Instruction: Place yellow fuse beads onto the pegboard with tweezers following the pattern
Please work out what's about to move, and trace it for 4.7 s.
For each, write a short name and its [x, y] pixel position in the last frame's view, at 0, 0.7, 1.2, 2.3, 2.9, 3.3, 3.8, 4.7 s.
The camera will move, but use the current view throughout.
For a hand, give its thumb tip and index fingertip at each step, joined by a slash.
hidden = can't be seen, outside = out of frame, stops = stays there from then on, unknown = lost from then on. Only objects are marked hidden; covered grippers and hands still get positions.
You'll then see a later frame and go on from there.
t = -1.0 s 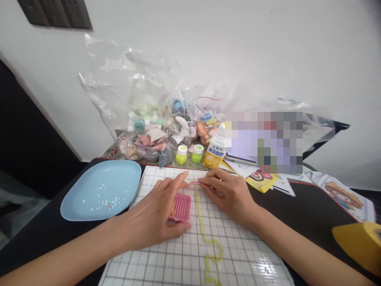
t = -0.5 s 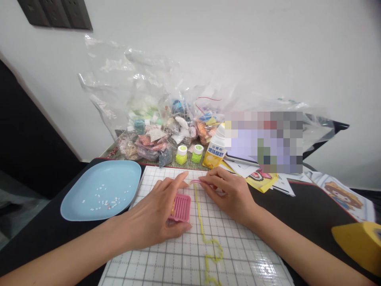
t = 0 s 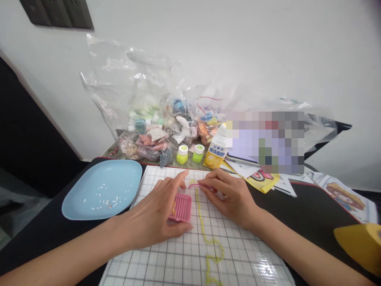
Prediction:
pink tweezers: [201, 186] [189, 198] [188, 198] [192, 194] [202, 183] [202, 184] stops
left hand: [185, 223]/[191, 172] [193, 230]/[188, 170] [194, 230]/[189, 169] [193, 230]/[188, 170] [183, 223]/[191, 173] stops
right hand: [204, 186]/[199, 184] [198, 198]/[186, 196] [198, 199]/[185, 197] [201, 194]/[189, 193] [205, 184]/[201, 183] [204, 184]/[202, 184] [204, 184]/[200, 183] [203, 187]/[199, 185]

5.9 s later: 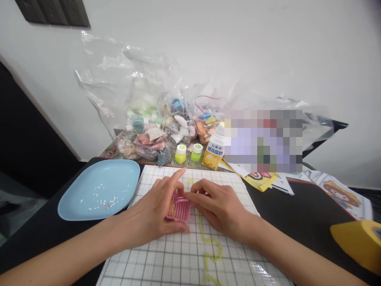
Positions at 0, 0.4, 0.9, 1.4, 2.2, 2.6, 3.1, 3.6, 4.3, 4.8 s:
pink tweezers: [187, 198] [187, 198] [190, 193] [200, 180] [200, 183] [200, 184] [200, 183] [188, 200] [185, 202] [192, 192]
left hand: [190, 230]/[186, 169] [190, 230]/[187, 169] [187, 226]/[186, 168] [180, 222]/[186, 171] [180, 223]/[188, 172] [180, 223]/[188, 173] [180, 222]/[188, 172] [181, 222]/[186, 170] [184, 225]/[187, 169] [183, 224]/[186, 170]
right hand: [196, 199]/[185, 198] [196, 199]/[185, 199] [199, 194]/[189, 191] [207, 182]/[201, 180] [206, 184]/[199, 182] [206, 184]/[198, 182] [206, 184]/[200, 181] [196, 202]/[186, 199] [196, 203]/[183, 201] [201, 193]/[192, 190]

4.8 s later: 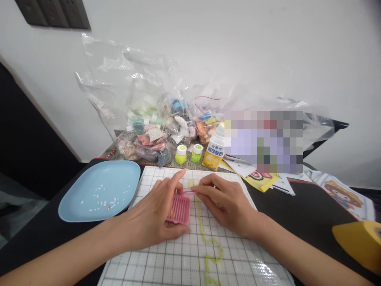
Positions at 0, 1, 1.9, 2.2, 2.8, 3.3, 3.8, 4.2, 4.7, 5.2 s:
pink tweezers: [193, 192] [200, 185] [200, 185] [200, 184] [188, 202] [185, 204] [186, 201] [201, 186] stops
right hand: [201, 193]/[192, 191] [203, 186]/[200, 184] [203, 187]/[199, 184] [204, 186]/[200, 183] [196, 204]/[186, 201] [195, 205]/[183, 204] [199, 201]/[186, 200] [204, 187]/[202, 186] stops

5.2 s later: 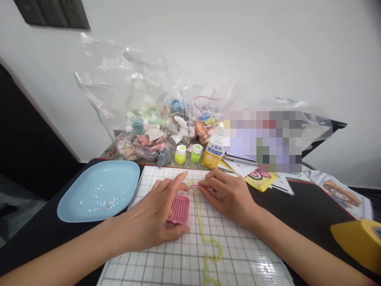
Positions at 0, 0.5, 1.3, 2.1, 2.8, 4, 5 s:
pink tweezers: [201, 187] [201, 185] [201, 186] [189, 200] [184, 205] [201, 187] [202, 183]
right hand: [201, 187]/[200, 187] [202, 185]/[202, 185] [201, 186]/[201, 186] [195, 201]/[189, 199] [192, 206]/[183, 206] [202, 187]/[202, 187] [205, 185]/[202, 183]

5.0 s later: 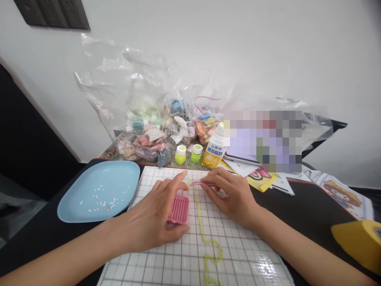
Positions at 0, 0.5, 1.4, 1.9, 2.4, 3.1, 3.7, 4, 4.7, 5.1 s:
pink tweezers: [202, 184] [186, 205] [201, 185] [201, 188] [201, 188] [201, 188] [201, 185] [189, 202] [185, 209] [187, 204]
right hand: [205, 185]/[202, 183] [194, 207]/[185, 205] [205, 187]/[200, 185] [202, 188]/[203, 188] [201, 189]/[202, 188] [201, 189]/[203, 188] [204, 186]/[203, 185] [194, 204]/[187, 202] [193, 210]/[187, 213] [196, 205]/[187, 204]

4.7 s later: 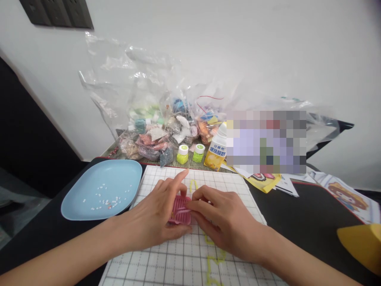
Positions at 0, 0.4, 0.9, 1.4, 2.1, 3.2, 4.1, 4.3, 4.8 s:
pink tweezers: [187, 209] [190, 203] [204, 187] [203, 188] [203, 188] [187, 207] stops
right hand: [195, 209]/[189, 213] [198, 205]/[190, 204] [204, 188]/[205, 188] [203, 189]/[205, 188] [202, 190]/[204, 189] [197, 208]/[185, 206] stops

